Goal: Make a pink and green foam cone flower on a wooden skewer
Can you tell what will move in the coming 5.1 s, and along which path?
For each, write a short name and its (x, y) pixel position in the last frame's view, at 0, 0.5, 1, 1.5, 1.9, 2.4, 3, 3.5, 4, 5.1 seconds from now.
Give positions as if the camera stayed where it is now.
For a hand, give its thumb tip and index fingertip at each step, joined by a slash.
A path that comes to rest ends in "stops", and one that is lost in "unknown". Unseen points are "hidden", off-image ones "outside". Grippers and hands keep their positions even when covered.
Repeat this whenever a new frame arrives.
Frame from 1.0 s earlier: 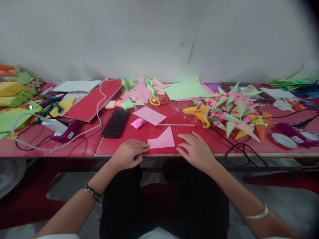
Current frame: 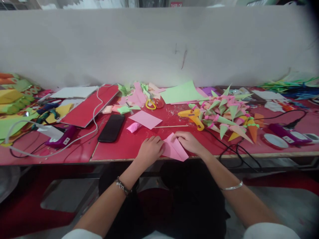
folded pink paper sheet: (172, 148) (173, 150) (173, 153) (171, 148) (171, 148) (171, 149) (169, 148) (161, 144) (160, 145) (163, 149)
pink paper strip: (180, 151) (180, 150) (179, 147) (176, 140) (175, 141) (177, 142) (186, 141) (155, 115) (152, 115) (152, 115)
left hand: (163, 147)/(163, 145) (165, 149)/(166, 140) (165, 148)/(167, 139) (164, 143)/(165, 135) (163, 144)/(165, 136) (163, 144)/(165, 136) (165, 142)/(166, 137) (154, 115)/(154, 119) (152, 105)/(153, 103) (156, 157)/(159, 154)
right hand: (178, 138)/(171, 143) (176, 141)/(174, 141) (181, 144)/(177, 145) (181, 145)/(176, 146) (181, 146)/(177, 146) (182, 146)/(177, 147) (191, 142)/(187, 141) (169, 147)/(172, 132) (166, 152)/(166, 137) (174, 154)/(169, 154)

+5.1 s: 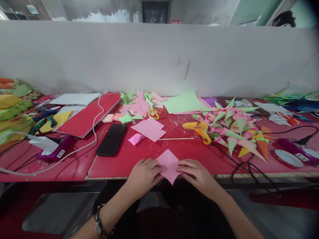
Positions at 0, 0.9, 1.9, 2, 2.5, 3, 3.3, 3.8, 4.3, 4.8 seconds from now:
folded pink paper sheet: (169, 165) (168, 160) (166, 159) (166, 159) (169, 158) (169, 160) (169, 158) (168, 165) (166, 157) (162, 154)
left hand: (162, 175)/(164, 171) (159, 159)/(154, 164) (154, 165)/(162, 158) (153, 165)/(162, 157) (153, 165)/(162, 158) (153, 165)/(162, 158) (155, 168)/(162, 158) (164, 156)/(165, 151) (166, 144)/(161, 146) (155, 143)/(155, 146)
right hand: (182, 172)/(175, 172) (179, 160)/(182, 167) (178, 157)/(181, 162) (179, 157)/(180, 157) (162, 175)/(155, 168) (192, 173)/(185, 168) (192, 171)/(188, 159) (176, 171)/(172, 172) (172, 145)/(171, 149) (180, 140)/(178, 142)

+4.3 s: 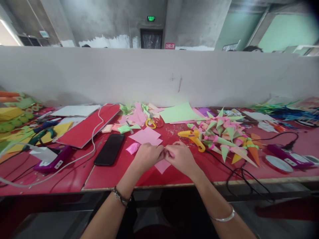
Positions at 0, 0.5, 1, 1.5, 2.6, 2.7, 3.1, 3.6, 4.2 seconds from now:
folded pink paper sheet: (162, 165) (159, 162) (165, 148) (159, 144) (163, 153) (163, 149) (165, 145) stops
left hand: (162, 152)/(158, 154) (152, 151)/(151, 154) (140, 142)/(140, 145) (157, 152)/(156, 161) (147, 144)/(148, 157) (147, 144)/(148, 157) (164, 153)/(166, 156) (161, 148)/(157, 141) (156, 151)/(156, 155)
right hand: (168, 153)/(167, 157) (174, 147)/(173, 149) (177, 145)/(179, 152) (169, 150)/(168, 147) (180, 153)/(175, 152) (181, 151)/(178, 153) (180, 148)/(182, 155) (179, 151)/(181, 156) (179, 151)/(178, 149)

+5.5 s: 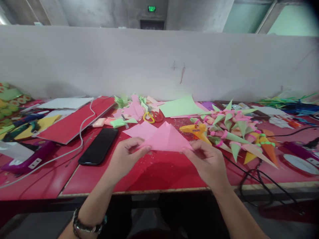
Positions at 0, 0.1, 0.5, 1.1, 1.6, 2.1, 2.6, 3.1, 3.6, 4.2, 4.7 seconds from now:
folded pink paper sheet: (166, 139) (167, 138) (164, 140) (167, 140) (167, 145) (168, 146) (166, 146) (165, 156) (166, 154) (167, 158) (167, 155)
left hand: (150, 146)/(150, 153) (150, 146)/(150, 152) (157, 144)/(156, 149) (162, 149)/(161, 153) (161, 153)/(161, 153) (166, 156)/(168, 155) (167, 155)/(168, 156) (170, 157)/(171, 157) (168, 154)/(170, 166) (170, 161)/(161, 183) (163, 154)/(155, 172)
right hand: (184, 149)/(189, 157) (184, 148)/(189, 156) (177, 149)/(184, 145) (172, 149)/(170, 155) (170, 155)/(168, 159) (169, 155)/(166, 156) (170, 154)/(167, 155) (168, 160)/(164, 159) (174, 152)/(174, 160) (173, 155)/(176, 165) (170, 167)/(168, 146)

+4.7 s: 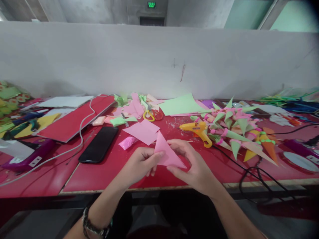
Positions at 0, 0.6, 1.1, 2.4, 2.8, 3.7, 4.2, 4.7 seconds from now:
folded pink paper sheet: (166, 153) (162, 151) (165, 153) (174, 152) (174, 156) (177, 150) stops
left hand: (163, 152)/(155, 169) (157, 145)/(153, 162) (160, 148)/(154, 167) (167, 153)/(163, 176) (164, 154)/(165, 172) (174, 161)/(169, 178) (177, 161)/(168, 171) (175, 160)/(172, 174)
right hand: (170, 164)/(168, 143) (170, 163)/(164, 151) (169, 165)/(162, 151) (178, 147)/(177, 136) (175, 158)/(167, 152) (174, 150)/(183, 154) (178, 146)/(183, 153) (177, 146)/(184, 150)

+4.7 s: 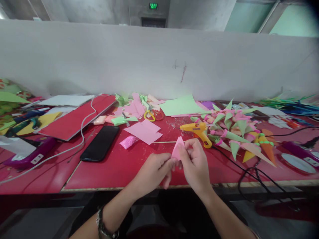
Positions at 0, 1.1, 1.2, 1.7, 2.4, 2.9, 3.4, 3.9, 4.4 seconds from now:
folded pink paper sheet: (178, 149) (168, 147) (166, 149) (162, 159) (172, 145) (176, 153) (167, 143) (154, 133) (150, 131)
left hand: (176, 159)/(173, 173) (172, 153)/(169, 158) (169, 150)/(166, 159) (160, 146)/(156, 158) (172, 154)/(170, 165) (175, 164)/(175, 175) (166, 147)/(168, 161) (154, 140)/(159, 145) (141, 137)/(142, 144)
right hand: (178, 145)/(184, 149) (172, 150)/(173, 165) (170, 153)/(171, 168) (166, 159)/(170, 175) (173, 150)/(174, 164) (171, 154)/(175, 171) (177, 145)/(166, 152) (170, 150)/(165, 140) (168, 150)/(163, 144)

